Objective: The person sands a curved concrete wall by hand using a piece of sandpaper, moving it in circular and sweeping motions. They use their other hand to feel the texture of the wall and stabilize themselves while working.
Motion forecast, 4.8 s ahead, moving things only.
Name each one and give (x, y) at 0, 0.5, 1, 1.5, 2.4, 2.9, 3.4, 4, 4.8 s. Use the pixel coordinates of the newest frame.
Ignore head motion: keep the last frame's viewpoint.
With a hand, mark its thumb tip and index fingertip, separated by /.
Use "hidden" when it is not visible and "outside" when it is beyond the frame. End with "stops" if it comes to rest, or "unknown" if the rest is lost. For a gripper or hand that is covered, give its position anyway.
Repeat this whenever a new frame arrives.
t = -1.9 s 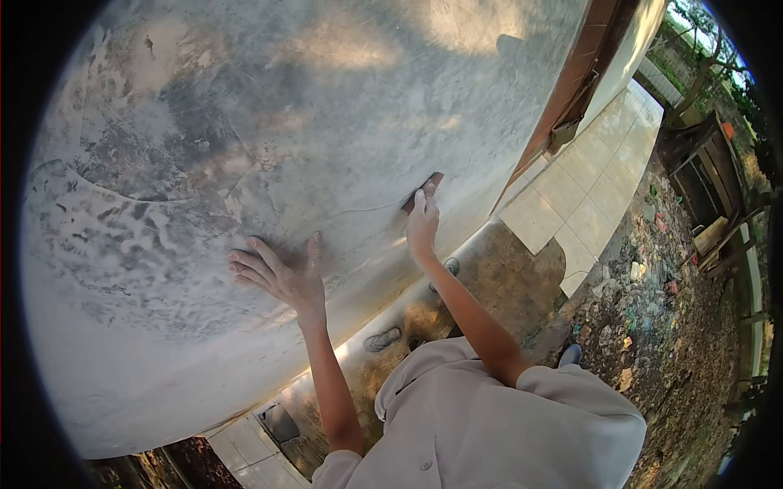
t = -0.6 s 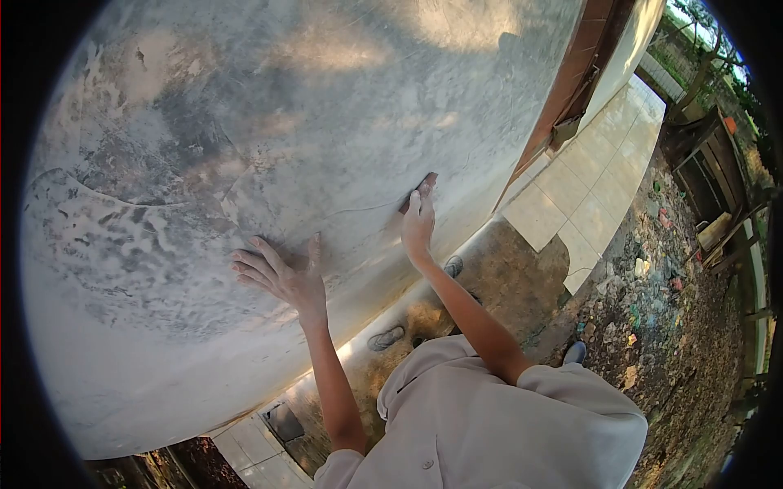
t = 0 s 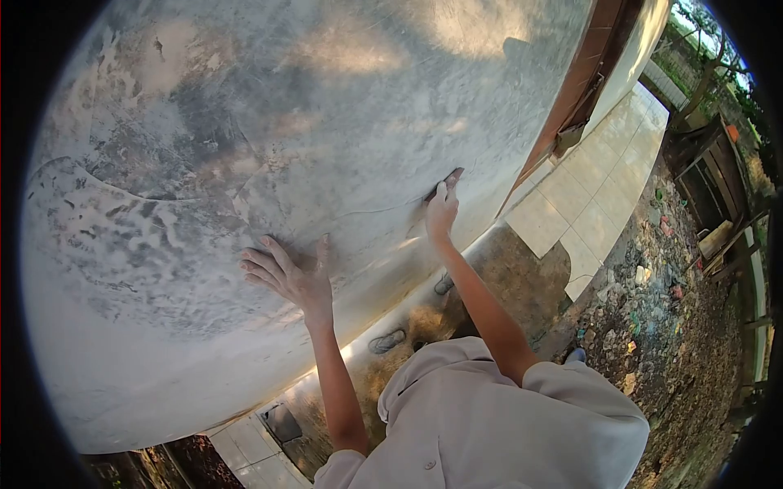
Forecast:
piece of brown sandpaper: (445, 185) (420, 198) (432, 189) (440, 184) (413, 202) (398, 207) (390, 208) (443, 175) (390, 208)
right hand: (442, 184)/(452, 176) (418, 200)/(429, 189) (428, 187)/(440, 178) (438, 181)/(439, 178) (407, 202)/(422, 189) (393, 208)/(414, 192) (383, 210)/(401, 193) (444, 172)/(456, 165) (385, 212)/(403, 191)

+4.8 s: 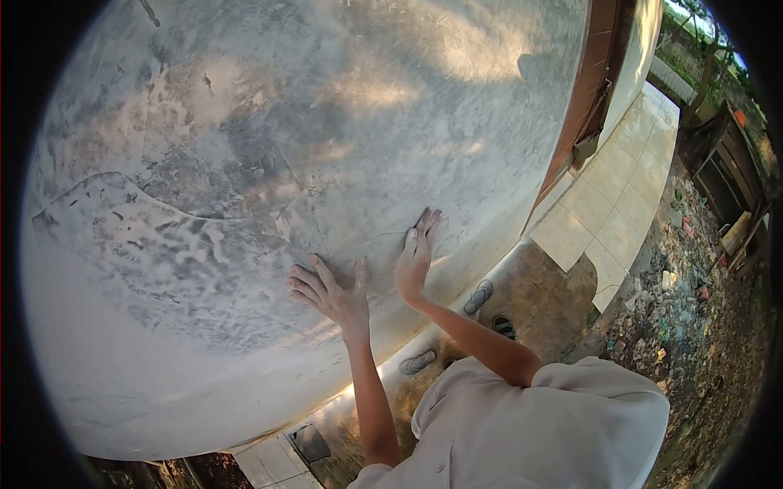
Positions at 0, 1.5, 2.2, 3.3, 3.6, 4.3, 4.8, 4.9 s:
piece of brown sandpaper: (418, 227) (452, 215) (492, 195) (510, 197) (502, 197) (488, 195) (498, 197) (504, 201)
right hand: (413, 231)/(430, 211) (450, 214)/(461, 206) (491, 192)/(498, 189) (507, 193)/(500, 195) (504, 191)/(499, 196) (492, 190)/(483, 196) (500, 191)/(488, 201) (506, 196)/(492, 206)

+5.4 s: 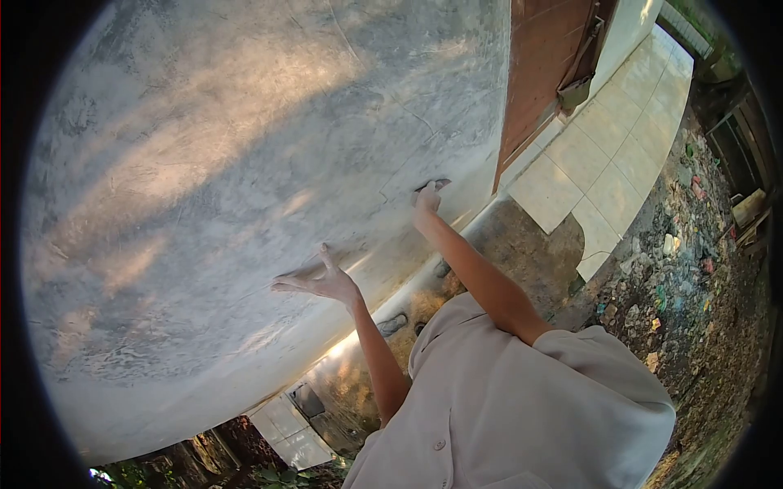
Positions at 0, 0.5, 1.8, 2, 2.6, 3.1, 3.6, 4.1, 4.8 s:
piece of brown sandpaper: (432, 186) (433, 181) (415, 197) (395, 205) (413, 197) (419, 201) (419, 196) (413, 193) (436, 141)
right hand: (430, 181)/(419, 190) (428, 180)/(431, 180) (413, 194)/(426, 190) (392, 202)/(407, 195) (412, 193)/(421, 192) (417, 198)/(417, 202) (417, 192)/(415, 197) (410, 191)/(416, 192) (430, 143)/(444, 126)

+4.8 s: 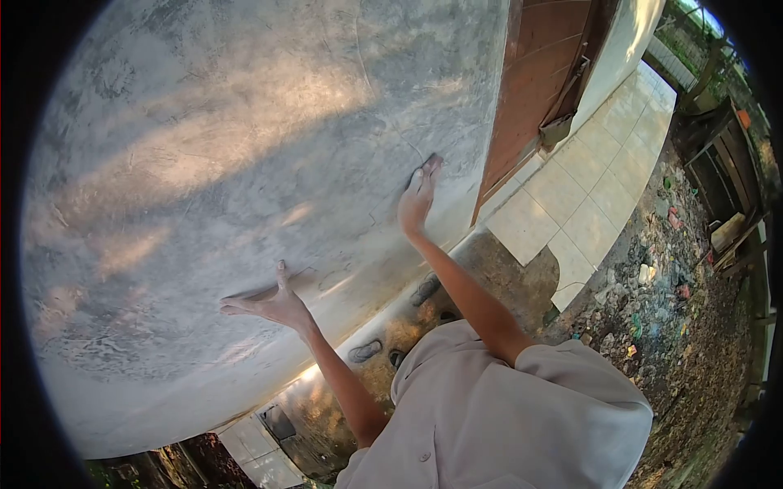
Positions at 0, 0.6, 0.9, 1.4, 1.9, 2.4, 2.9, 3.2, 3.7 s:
piece of brown sandpaper: (426, 170) (415, 144) (397, 157) (387, 155) (398, 145) (390, 124) (386, 119) (419, 137) (366, 195)
left hand: (280, 261)/(220, 301) (275, 262)/(219, 299) (275, 264)/(219, 299) (255, 258)/(199, 304) (252, 256)/(198, 302) (268, 246)/(211, 291) (285, 221)/(211, 261) unknown
right hand: (420, 171)/(434, 157) (404, 151)/(418, 127) (384, 173)/(390, 143) (375, 176)/(375, 144) (398, 162)/(386, 136) (395, 144)/(379, 116) (389, 143)/(377, 113) (409, 152)/(409, 126) (359, 210)/(356, 184)

